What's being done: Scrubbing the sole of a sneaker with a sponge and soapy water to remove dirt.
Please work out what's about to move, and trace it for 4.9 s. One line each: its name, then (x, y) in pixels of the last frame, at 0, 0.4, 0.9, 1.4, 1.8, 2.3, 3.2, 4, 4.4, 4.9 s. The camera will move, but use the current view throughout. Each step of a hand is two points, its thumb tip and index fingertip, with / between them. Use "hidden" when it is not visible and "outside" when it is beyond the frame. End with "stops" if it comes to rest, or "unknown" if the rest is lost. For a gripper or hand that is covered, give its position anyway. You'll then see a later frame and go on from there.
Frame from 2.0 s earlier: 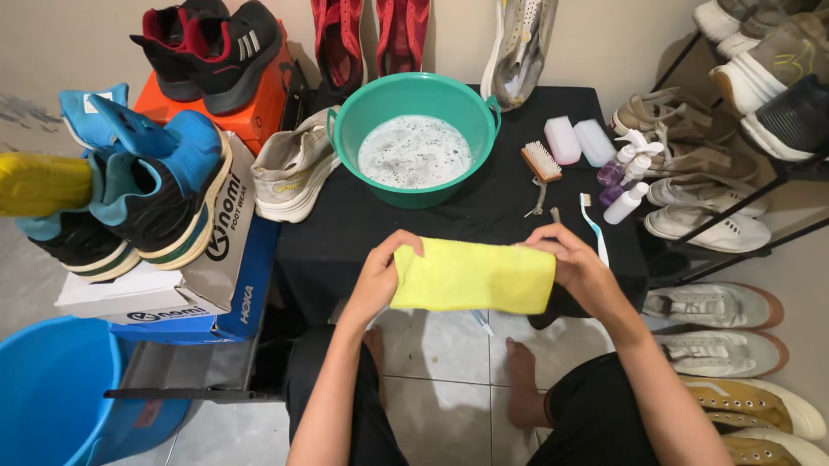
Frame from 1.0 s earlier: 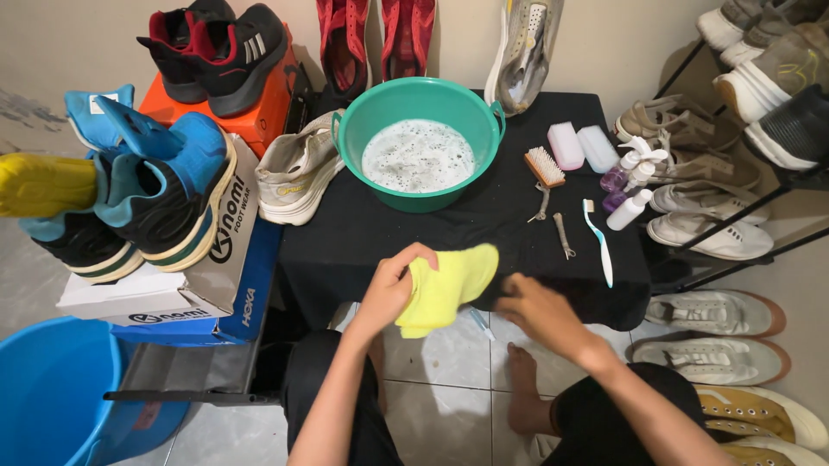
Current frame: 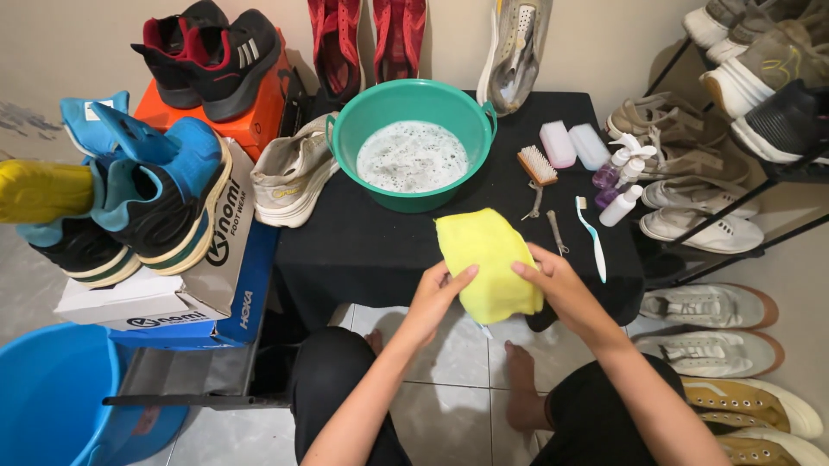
yellow microfiber cloth: (488, 263) (515, 258) (495, 118) (488, 119) stops
grey and yellow sneaker: (291, 172) (291, 172) (291, 172) (291, 172) (291, 172) (291, 172) (299, 163) (306, 185) (367, 268) (440, 299)
left hand: (478, 269)/(482, 263) (463, 265)/(456, 239) (440, 274)/(452, 257) (431, 273)/(446, 262) (435, 276)/(448, 266) (432, 275)/(445, 264) (291, 182)/(277, 173) (313, 201)/(292, 195) (398, 296)/(382, 288) (428, 333)/(379, 309)
right hand: (517, 267)/(508, 246) (544, 232)/(536, 223) (520, 124)/(529, 114) (509, 116)/(509, 115) (510, 123)/(509, 129) (508, 131)/(505, 131) (566, 181)/(555, 181) (550, 206)/(532, 202) (437, 266)/(423, 266) (458, 304)/(460, 273)

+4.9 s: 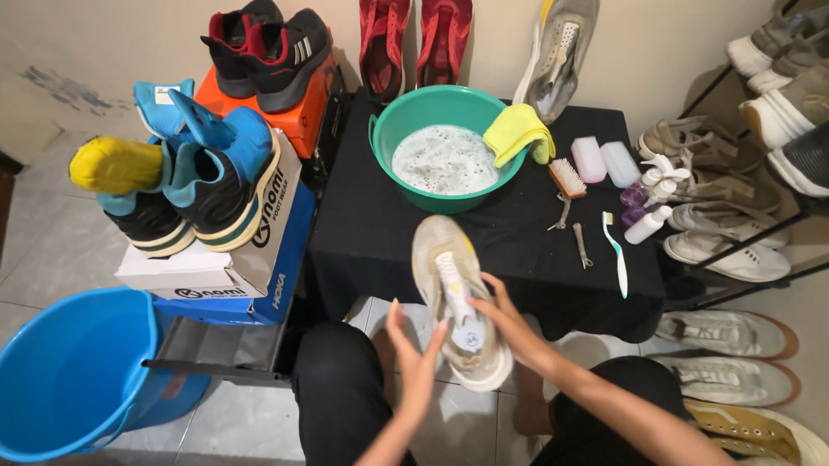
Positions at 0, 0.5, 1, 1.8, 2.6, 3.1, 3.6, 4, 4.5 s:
grey and yellow sneaker: (457, 298) (495, 228) (468, 229) (483, 222) (506, 258) (472, 246) (464, 240) (452, 239) (412, 228)
left hand: (443, 329)/(398, 304) (490, 287)/(436, 236) (467, 276)/(430, 252) (490, 288)/(433, 242) (499, 283)/(476, 240) (479, 263)/(448, 244) (451, 256)/(426, 235) (427, 243)/(421, 239) (375, 232)/(389, 228)
right hand: (474, 304)/(476, 276) (513, 276)/(553, 228) (513, 251)/(506, 222) (534, 275)/(538, 238) (528, 255)/(527, 236) (646, 225)/(680, 191) (478, 273)/(484, 224) (545, 226)/(524, 208) (597, 255)/(614, 246)

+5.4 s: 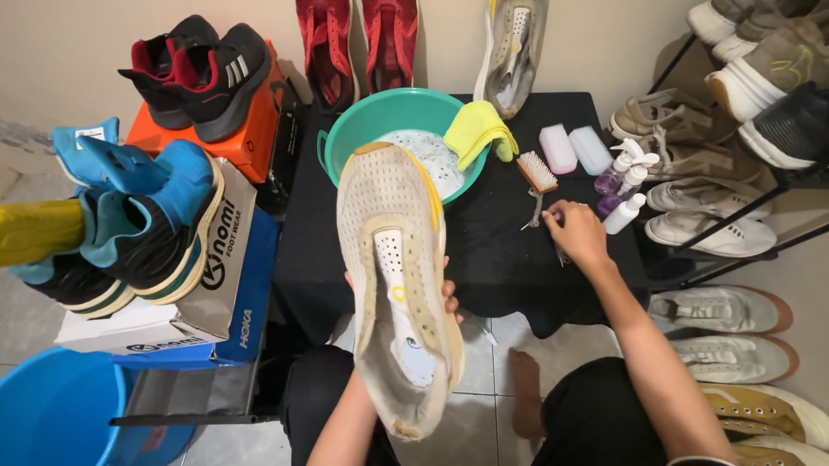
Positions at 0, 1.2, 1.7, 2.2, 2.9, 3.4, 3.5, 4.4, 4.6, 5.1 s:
grey and yellow sneaker: (396, 282) (473, 311) (464, 288) (463, 268) (460, 284) (459, 285) (460, 291) (466, 292) stops
pink scrubbing brush: (558, 149) (558, 149) (605, 88) (483, 260) (503, 295) (486, 306) (497, 279) (523, 217) (501, 251) (474, 269)
left hand: (348, 285)/(393, 269) (409, 239)/(441, 235) (374, 285)/(401, 275) (382, 283)/(403, 271) (419, 258)/(430, 243) (420, 261)/(427, 242) (425, 263)/(431, 243) (432, 274)/(426, 249) (436, 278)/(429, 250) (451, 287)/(424, 255)
right hand: (546, 217)/(551, 218) (554, 176)/(575, 159) (594, 95)/(635, 76) (461, 284)/(473, 250) (486, 310)/(498, 284) (472, 334)/(474, 299) (482, 297)/(489, 278) (494, 230)/(522, 199) (477, 268)/(491, 247) (466, 279)/(463, 276)

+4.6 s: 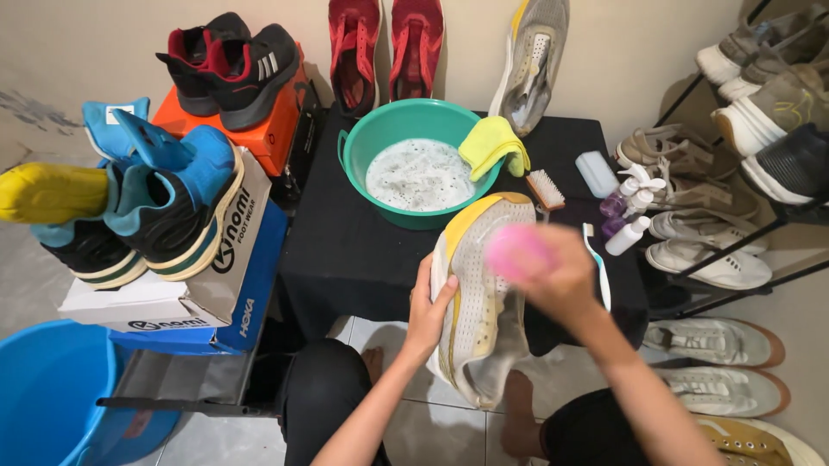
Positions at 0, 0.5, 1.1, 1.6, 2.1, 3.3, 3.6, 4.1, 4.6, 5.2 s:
grey and yellow sneaker: (479, 298) (479, 294) (485, 277) (491, 281) (483, 285) (479, 280) (465, 272) (464, 272) (464, 274) (453, 266)
pink scrubbing brush: (519, 254) (491, 269) (579, 199) (533, 253) (573, 218) (567, 216) (547, 233) (530, 245) (502, 239) (493, 266)
left hand: (454, 275)/(447, 249) (466, 286)/(441, 254) (474, 286)/(447, 254) (475, 289)/(458, 248) (478, 276)/(448, 232) (472, 281)/(442, 232) (450, 266)/(420, 231) (444, 264)/(419, 232) (458, 275)/(426, 231) (476, 296)/(429, 244)
right hand: (494, 268)/(510, 248) (482, 279)/(481, 274) (557, 199)/(590, 173) (547, 222)/(521, 227) (593, 214)/(587, 190) (603, 200)/(560, 193) (580, 214)/(543, 198) (554, 232)/(545, 203) (491, 251)/(516, 210) (486, 276)/(511, 232)

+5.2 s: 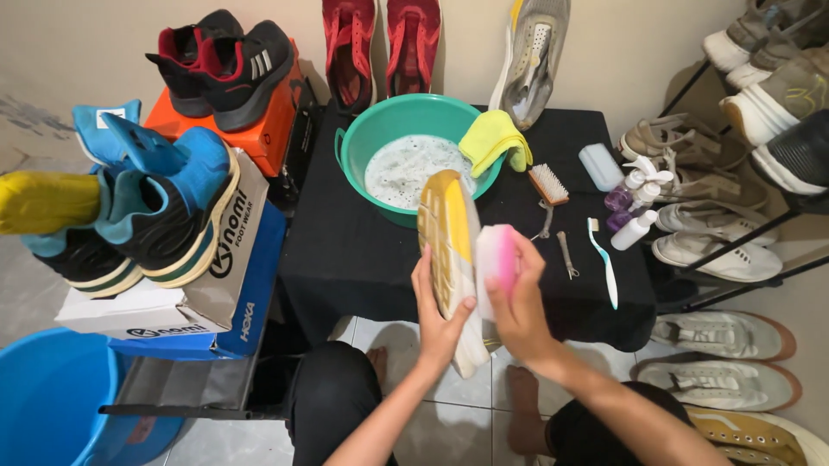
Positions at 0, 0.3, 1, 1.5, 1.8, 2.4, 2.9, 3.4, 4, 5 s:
pink scrubbing brush: (496, 269) (528, 243) (512, 255) (492, 274) (513, 261) (513, 294) stops
left hand: (479, 300)/(430, 247) (486, 305)/(432, 249) (486, 297)/(429, 243) (467, 282)/(409, 235) (465, 282)/(410, 235) (468, 282)/(414, 232) (466, 278)/(412, 231) (464, 278)/(411, 230) (465, 276)/(411, 230) (474, 286)/(415, 233)
right hand: (489, 279)/(514, 233) (538, 233)/(556, 201) (522, 261)/(530, 211) (484, 307)/(489, 265) (503, 278)/(529, 218) (516, 304)/(487, 263) (525, 304)/(483, 264) (525, 305)/(493, 258) (528, 304)/(488, 262) (511, 329)/(494, 271)

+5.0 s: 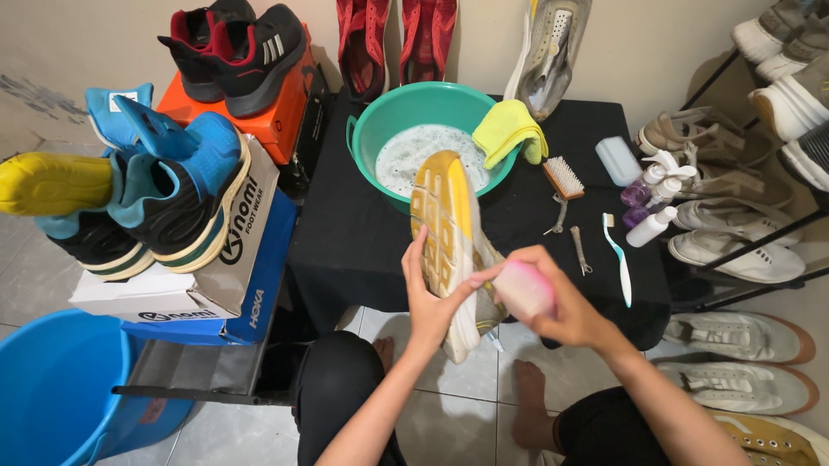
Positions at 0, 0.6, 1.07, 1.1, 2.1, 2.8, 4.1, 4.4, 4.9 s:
pink scrubbing brush: (525, 290) (537, 289) (537, 294) (530, 295) (533, 270) (531, 281) (501, 255) (503, 268) (531, 234)
left hand: (484, 280)/(424, 225) (477, 272)/(418, 222) (476, 271)/(416, 221) (476, 271)/(416, 221) (476, 266)/(428, 222) (476, 264)/(425, 222) (464, 267)/(412, 227) (462, 265)/(413, 227) (451, 254)/(415, 218)
right hand: (521, 326)/(504, 266) (527, 326)/(521, 261) (522, 322)/(520, 266) (519, 324)/(514, 269) (556, 248)/(504, 230) (558, 265)/(508, 234) (488, 269)/(497, 218) (488, 289)/(485, 243) (514, 252)/(526, 206)

